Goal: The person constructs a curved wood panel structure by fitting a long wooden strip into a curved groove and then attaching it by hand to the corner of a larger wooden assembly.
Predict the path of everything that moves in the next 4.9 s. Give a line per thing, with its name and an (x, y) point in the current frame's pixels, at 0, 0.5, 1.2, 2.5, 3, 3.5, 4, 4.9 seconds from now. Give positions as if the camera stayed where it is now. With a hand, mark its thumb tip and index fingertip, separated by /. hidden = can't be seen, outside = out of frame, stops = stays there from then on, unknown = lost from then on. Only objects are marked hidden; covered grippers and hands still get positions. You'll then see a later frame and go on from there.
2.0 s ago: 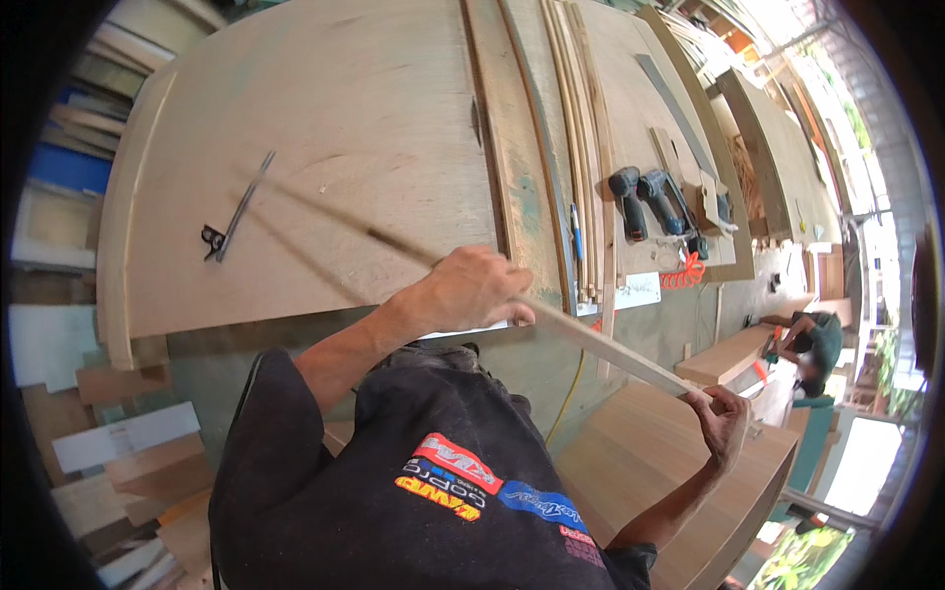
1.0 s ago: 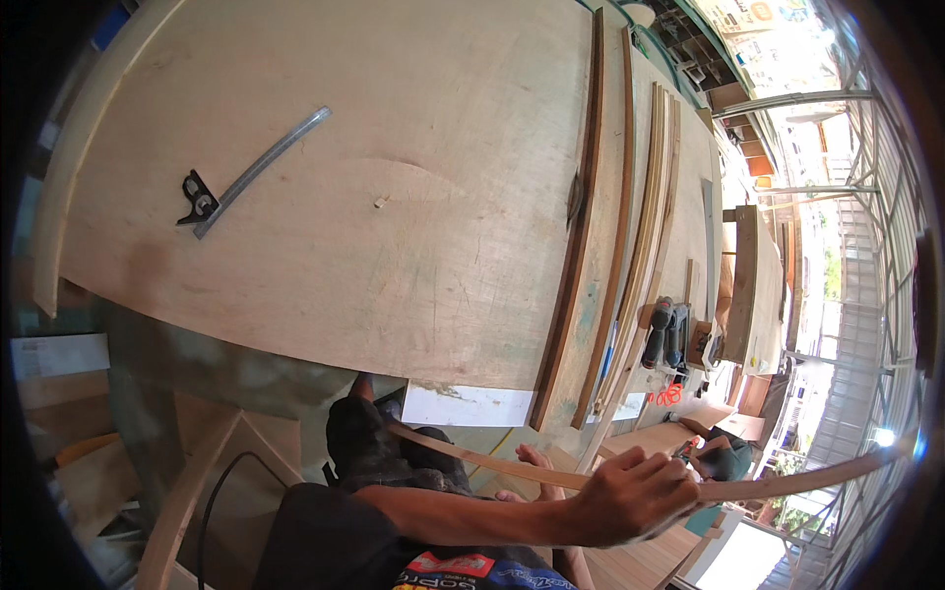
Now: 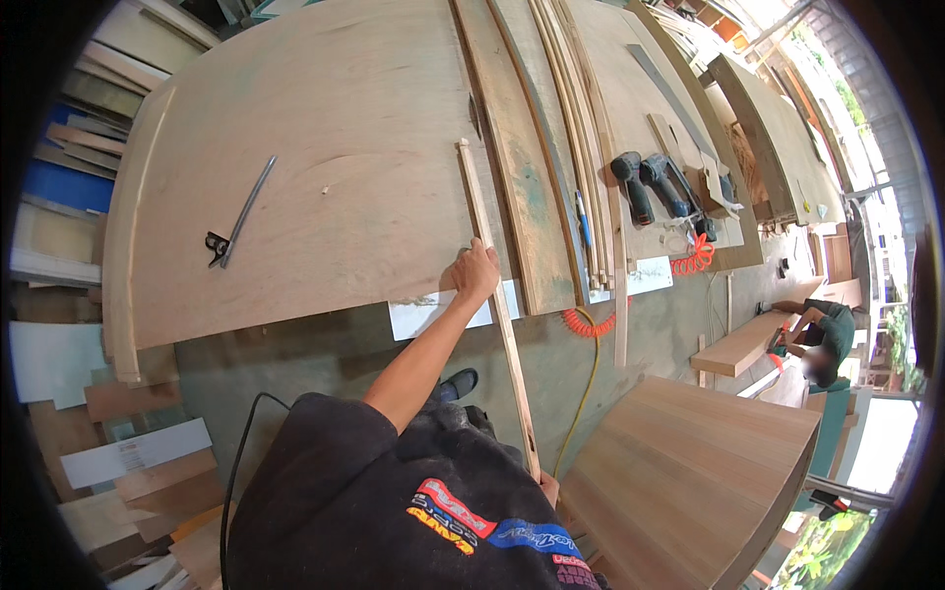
long thin wooden strip: (499, 302) (513, 291) (509, 277) (504, 251) (505, 246) (503, 234) (499, 228) (500, 218)
left hand: (490, 248)/(479, 252) (502, 233)/(497, 232) (499, 224)/(495, 221) (492, 192)/(490, 187) (496, 204)/(494, 201) (495, 190)/(492, 188) (498, 218)/(494, 216) (496, 188)/(494, 184)
right hand: (523, 470)/(525, 477) (529, 466)/(539, 461) (536, 447)/(546, 430) (529, 408)/(534, 389) (528, 395)/(533, 375) (524, 371)/(531, 351) (521, 354)/(526, 333) (509, 269)/(515, 246)

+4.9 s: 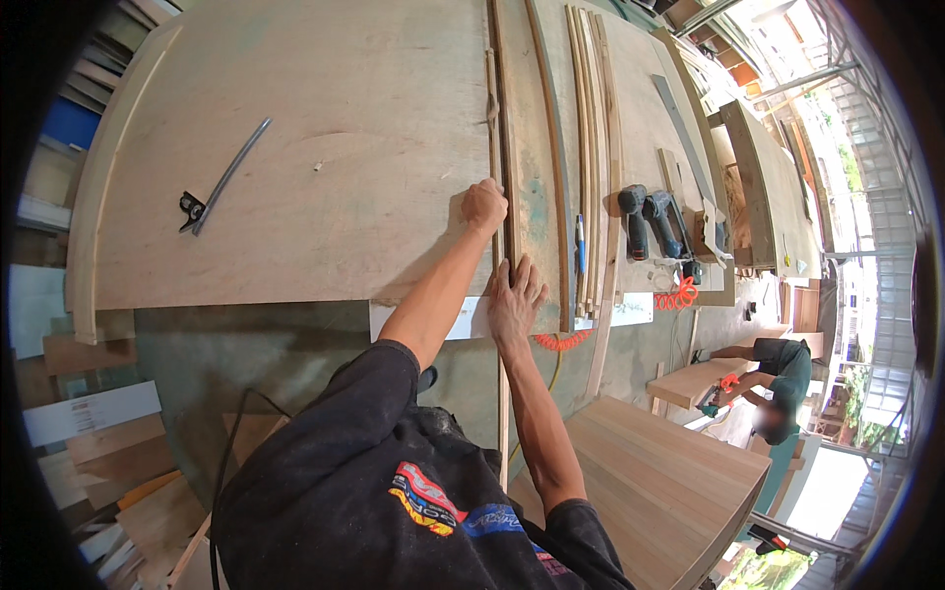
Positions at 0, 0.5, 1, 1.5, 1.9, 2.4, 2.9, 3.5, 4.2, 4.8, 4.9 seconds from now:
long thin wooden strip: (498, 229) (496, 220) (495, 212) (495, 195) (495, 177) (493, 163) (493, 148) (491, 134) (496, 119) stops
left hand: (499, 196)/(497, 192) (491, 183)/(485, 191) (499, 288)/(490, 281) (505, 269)/(495, 262) (512, 235)/(502, 230) (500, 218)/(499, 216) (500, 192)/(497, 191) (492, 271)/(489, 267) (512, 231)/(508, 216) (501, 216)/(499, 216) (501, 211)/(499, 211)
right hand: (498, 284)/(508, 261) (497, 260)/(508, 239) (497, 231)/(508, 211) (497, 209)/(506, 188) (497, 189)/(505, 174) (500, 289)/(507, 269) (497, 260)/(507, 239) (494, 223)/(505, 206) (496, 180)/(509, 171) (498, 277)/(506, 259) (499, 271)/(506, 253)

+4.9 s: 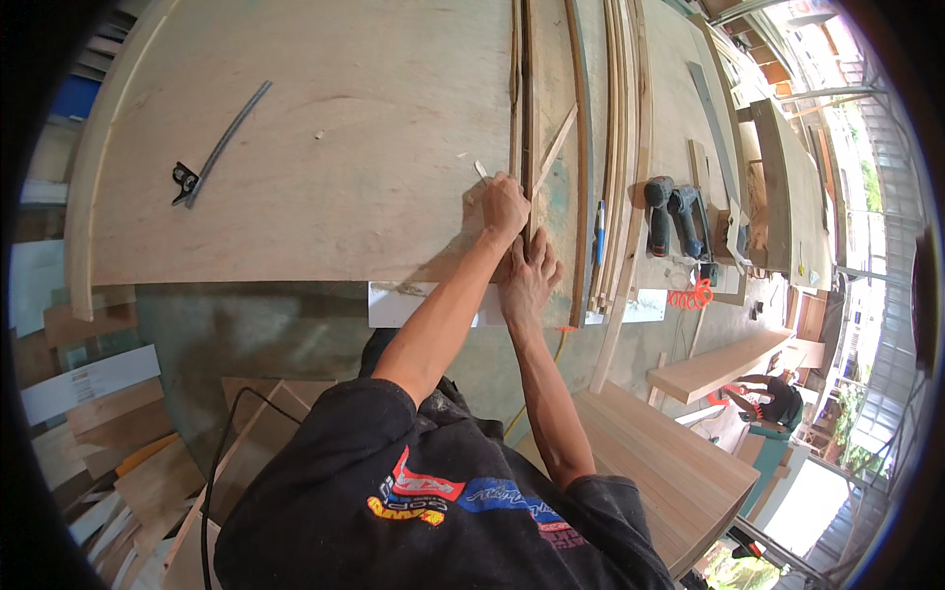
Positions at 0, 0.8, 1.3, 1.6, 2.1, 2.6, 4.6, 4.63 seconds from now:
long thin wooden strip: (517, 86) (520, 74) (517, 67) (518, 62) (519, 59) (514, 51) (518, 24) (518, 24)
left hand: (519, 190)/(517, 191) (521, 172)/(518, 170) (519, 170)/(517, 171) (519, 163)/(519, 165) (517, 164)/(516, 166) (498, 178)/(498, 177) (523, 25)/(513, 25) (523, 24)/(512, 24)
right hand: (512, 256)/(520, 237) (514, 223)/(524, 198) (523, 246)/(520, 217) (522, 233)/(522, 209) (521, 216)/(521, 213) (517, 190)/(516, 177) (525, 189)/(521, 166) (525, 190)/(522, 167)

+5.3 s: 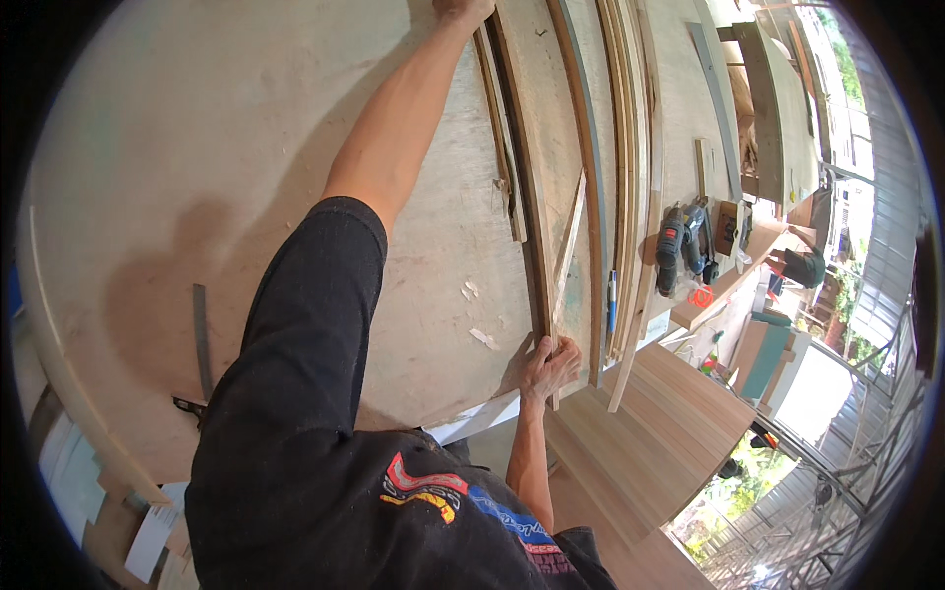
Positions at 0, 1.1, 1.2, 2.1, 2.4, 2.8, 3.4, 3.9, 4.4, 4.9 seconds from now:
long thin wooden strip: (477, 22) outside outside outside outside (363, 71) (302, 233) (318, 292) (450, 502) (473, 556)
left hand: outside outside outside outside outside (362, 37)/(363, 52) (316, 245)/(291, 232) (325, 304)/(295, 294) (478, 500)/(447, 498) (472, 545)/(449, 550)
right hand: (546, 337)/(563, 337) (548, 340)/(557, 349) (548, 339)/(557, 347) (547, 339)/(559, 342) (546, 326)/(558, 327) (531, 399)/(534, 400) (382, 353)/(366, 343) (375, 363)/(355, 346) (346, 356)/(327, 342) (363, 352)/(339, 339)

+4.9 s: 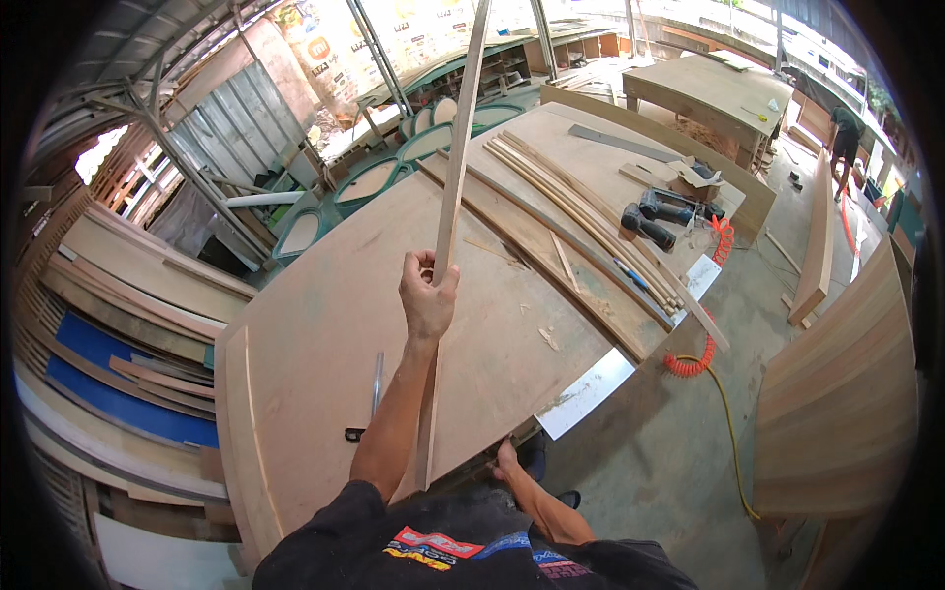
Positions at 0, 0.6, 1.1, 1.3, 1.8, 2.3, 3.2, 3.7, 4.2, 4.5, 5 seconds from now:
long thin wooden strip: (444, 251) (423, 301) (416, 330) (451, 309) (538, 302) (644, 297) (878, 366) (878, 313) (868, 276) (865, 255) (872, 260)
left hand: (455, 265)/(440, 260) (427, 324)/(416, 317) (419, 353)/(407, 345) (450, 339)/(439, 330) (527, 334)/(514, 320) (628, 321)/(622, 324) (775, 410)/(778, 405) (893, 270)/(892, 257) (881, 253)/(881, 247) (875, 252)/(875, 248) (875, 263)/(880, 260)
right hand: (509, 429)/(494, 435) (504, 428)/(492, 437) (504, 433)/(494, 441) (510, 427)/(500, 432) (506, 418)/(490, 421) (643, 433)/(634, 435) (900, 327)/(897, 317) (880, 306)/(875, 298) (862, 279)/(859, 281) (861, 271)/(863, 275) (887, 240)/(892, 247)

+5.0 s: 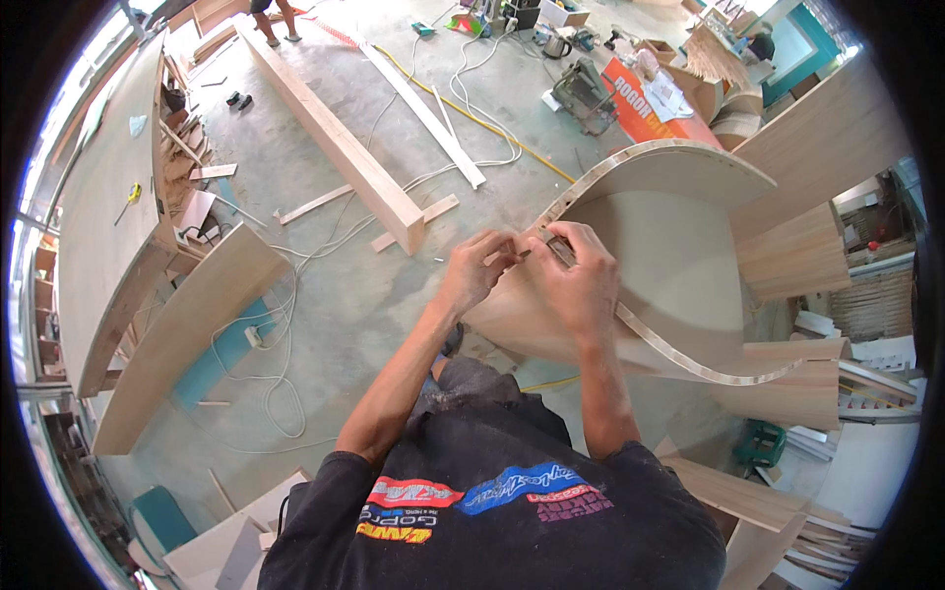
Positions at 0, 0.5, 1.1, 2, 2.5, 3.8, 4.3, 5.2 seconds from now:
long thin wooden strip: (502, 268) (509, 257) (513, 259) (509, 257) (512, 258) (493, 281) (486, 286) (487, 292)
long pale wooden slat: (351, 570) (351, 570) (351, 570) (351, 570) (351, 570) (351, 570) outside outside
left hand: (513, 257)/(516, 238) (514, 269)/(524, 255) (516, 273)/(523, 259) (511, 270)/(512, 261) (516, 272)/(510, 264) (520, 220)/(512, 218) (520, 207)/(509, 210) (516, 215)/(506, 217)
right hand: (532, 243)/(553, 228) (542, 250)/(558, 238) (539, 254)/(558, 248) (532, 257)/(554, 247) (580, 293)/(602, 287) (436, 503)/(434, 499) outside outside

